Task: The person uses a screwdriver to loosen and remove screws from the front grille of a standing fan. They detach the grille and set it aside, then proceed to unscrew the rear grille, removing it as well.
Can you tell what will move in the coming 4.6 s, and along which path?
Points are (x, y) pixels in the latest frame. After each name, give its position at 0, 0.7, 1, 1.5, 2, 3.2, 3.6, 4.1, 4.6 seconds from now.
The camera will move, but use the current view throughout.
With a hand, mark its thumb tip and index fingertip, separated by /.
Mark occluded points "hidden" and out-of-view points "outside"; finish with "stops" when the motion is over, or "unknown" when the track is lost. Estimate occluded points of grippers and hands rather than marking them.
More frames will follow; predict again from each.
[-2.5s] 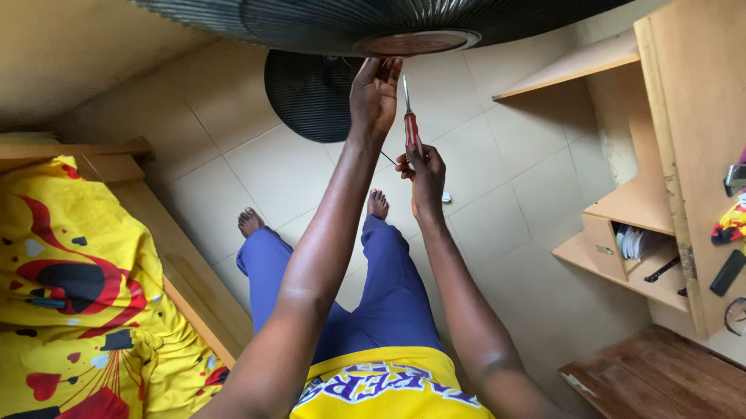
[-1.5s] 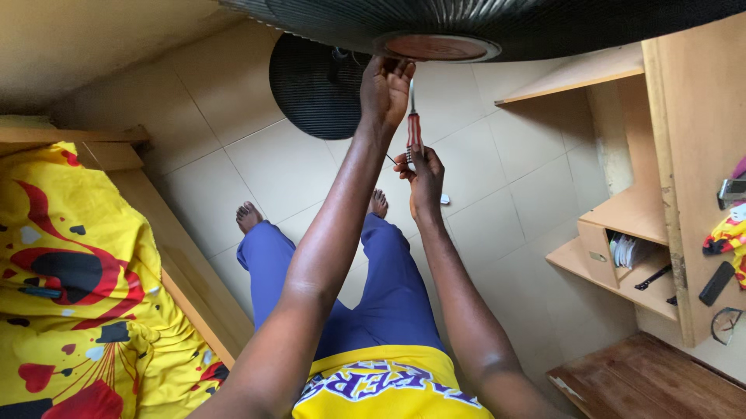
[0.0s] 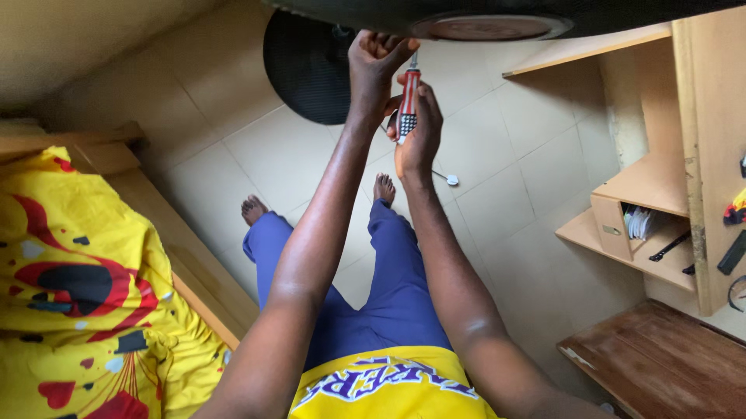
left hand: (409, 46)/(398, 28) (405, 45)/(396, 29) (408, 47)/(398, 30) (417, 56)/(413, 52) (408, 41)/(417, 43) (406, 30)/(408, 23) (416, 45)/(415, 51) (416, 47)/(411, 53) (416, 40)/(412, 43)
right hand: (425, 91)/(401, 79) (424, 92)/(399, 81) (423, 94)/(401, 82) (411, 87)/(397, 85) (414, 101)/(402, 96) (415, 113)/(402, 108) (405, 109)/(413, 99) stops

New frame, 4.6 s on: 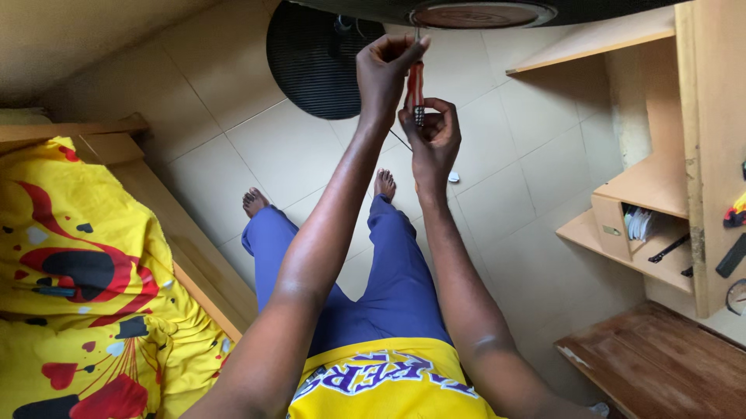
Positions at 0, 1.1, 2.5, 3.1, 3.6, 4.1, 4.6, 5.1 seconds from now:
red flag-patterned screwdriver: (416, 81) (417, 82) (392, 173) (386, 195) (393, 195) (556, 197) (317, 235) (171, 336)
left hand: (422, 43)/(418, 46) (428, 42)/(424, 39) (375, 24)/(404, 10) (381, 22)/(388, 16) (372, 43)/(383, 48) (338, 156)/(350, 160) (295, 193)/(315, 186) (170, 301)/(184, 300)
right hand: (404, 111)/(418, 104) (408, 111)/(414, 109) (397, 158)/(390, 163) (372, 191)/(370, 182) (398, 204)/(389, 204) (547, 187)/(530, 189) (333, 241)/(332, 224) (187, 351)/(173, 328)

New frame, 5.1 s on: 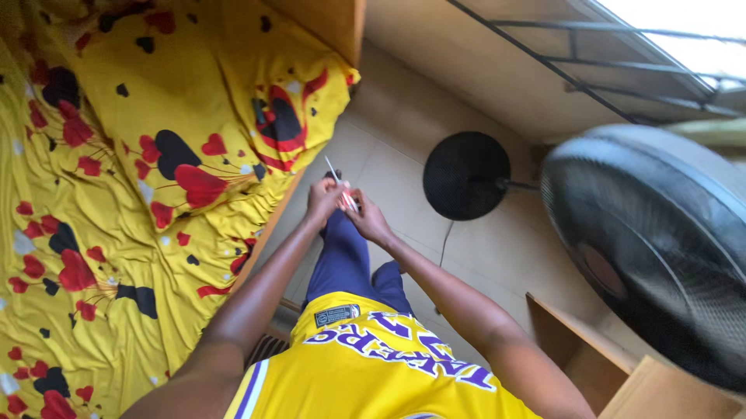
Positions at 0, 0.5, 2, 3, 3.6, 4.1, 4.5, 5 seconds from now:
red flag-patterned screwdriver: (344, 194) (274, 113) (391, 189) stops
small blue screwdriver: (259, 114) hidden (695, 323) (594, 308) (583, 297) (693, 317) (644, 301) (680, 323)
black standing fan: (653, 244) (653, 244) (601, 232) (600, 243) (606, 242) (607, 235) stops
left hand: (344, 184)/(344, 190) (269, 103)/(258, 100) (671, 347)/outside (658, 348)/(742, 285) (673, 344)/outside (683, 351)/outside (680, 351)/(743, 280) (681, 349)/(736, 276)
right hand: (343, 207)/(348, 194) (352, 191)/(356, 185) outside (697, 371)/(730, 398) (674, 353)/(720, 383) outside (741, 375)/outside outside

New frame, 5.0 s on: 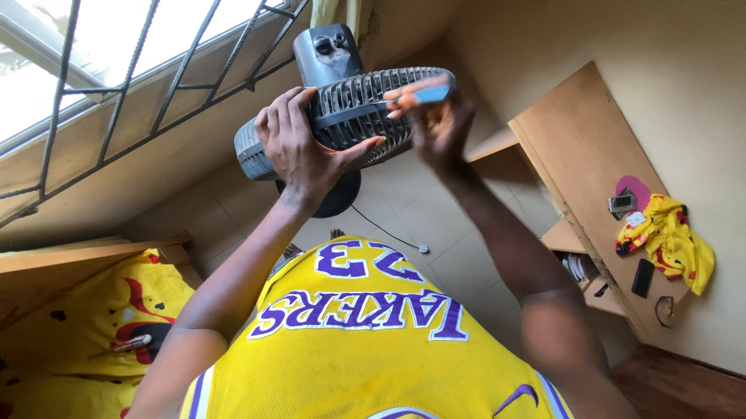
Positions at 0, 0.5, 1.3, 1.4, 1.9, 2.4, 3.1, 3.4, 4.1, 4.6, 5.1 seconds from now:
small blue screwdriver: (424, 95) (417, 71) (413, 134) (414, 133) (402, 130) (402, 133) (408, 104) (411, 91) (410, 82) (447, 106) (448, 82)
black standing fan: (343, 121) (341, 125) (346, 129) (346, 130) (349, 130) (350, 124) (339, 126) (344, 131) (350, 127) (356, 131) (357, 130)
left hand: (378, 139)/(309, 93) (381, 143)/(312, 93) (379, 161)/(334, 87) (378, 160)/(333, 89) (377, 162)/(338, 91) (376, 154)/(339, 84) (375, 152)/(339, 85) (379, 160)/(345, 88) (379, 159)/(346, 83) (379, 162)/(361, 102) (403, 156)/(376, 107)
right hand: (403, 104)/(406, 96) (408, 77)/(405, 77) (407, 140)/(409, 120) (408, 136)/(407, 119) (405, 148)/(400, 123) (408, 145)/(394, 113) (396, 119)/(395, 113) (402, 107)/(397, 102) (404, 104)/(406, 97) (434, 117)/(443, 102) (436, 101)/(441, 85)

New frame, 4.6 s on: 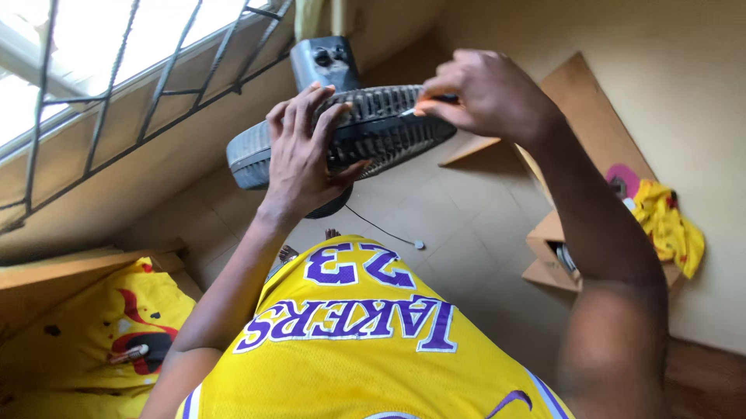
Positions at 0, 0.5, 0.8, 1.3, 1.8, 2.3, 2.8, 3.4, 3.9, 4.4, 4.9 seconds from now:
small blue screwdriver: (434, 104) (434, 78) (425, 73) (407, 108) (419, 142) (447, 139) (453, 142) (461, 133) (415, 126) (410, 124) (404, 110)
black standing fan: (342, 134) (342, 133) (340, 133) (326, 126) (343, 125) (350, 127) (349, 139) (330, 132) (291, 126) (277, 119) (282, 123)
left hand: (367, 165)/(344, 104) (391, 157)/(361, 108) (387, 157)/(359, 108) (382, 147)/(355, 107) (383, 154)/(343, 116) (388, 158)/(366, 107) (378, 171)/(359, 133) (360, 169)/(336, 118) (321, 162)/(277, 122) (357, 127)/(321, 110) (379, 114)/(354, 106)
right hand: (421, 116)/(430, 100) (423, 99)/(428, 81) (419, 103)/(418, 92) (401, 119)/(412, 107) (409, 139)/(417, 123) (433, 131)/(436, 118) (443, 137)/(446, 131) (449, 126)/(453, 120) (407, 120)/(413, 114) (393, 119)/(397, 111) (391, 109)/(400, 102)

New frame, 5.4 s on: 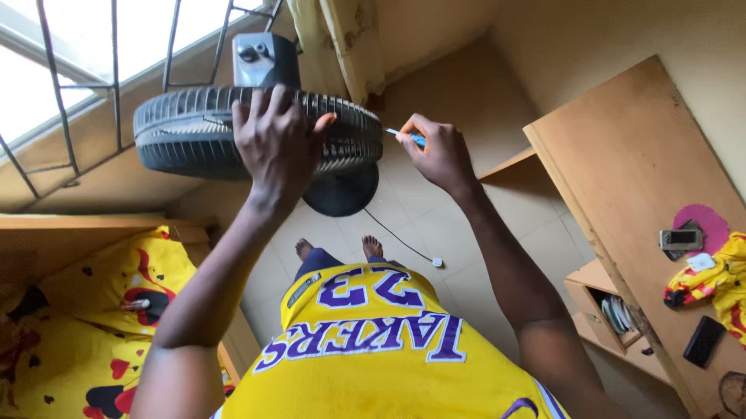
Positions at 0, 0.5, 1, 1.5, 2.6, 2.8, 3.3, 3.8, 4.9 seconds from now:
small blue screwdriver: (413, 139) (404, 127) (383, 108) (369, 136) (401, 140) (397, 140) (389, 136) (388, 136) (415, 130)
black standing fan: (259, 132) (266, 126) (259, 128) (254, 121) (276, 125) (274, 125) (264, 125) (265, 125) (258, 132)
left hand: (340, 114)/(296, 118) (345, 124)/(303, 125) (347, 119)/(304, 125) (342, 105)/(306, 116) (351, 117)/(308, 122) (353, 116)/(309, 124) (349, 116)/(310, 115) (355, 116)/(314, 116) (279, 179)/(232, 123)
right hand: (399, 133)/(407, 131) (385, 132)/(386, 126) (376, 128)/(373, 123) (366, 145)/(371, 135) (389, 142)/(392, 138) (380, 145)/(388, 135) (371, 143)/(382, 131) (380, 139)/(384, 133) (408, 138)/(410, 129)

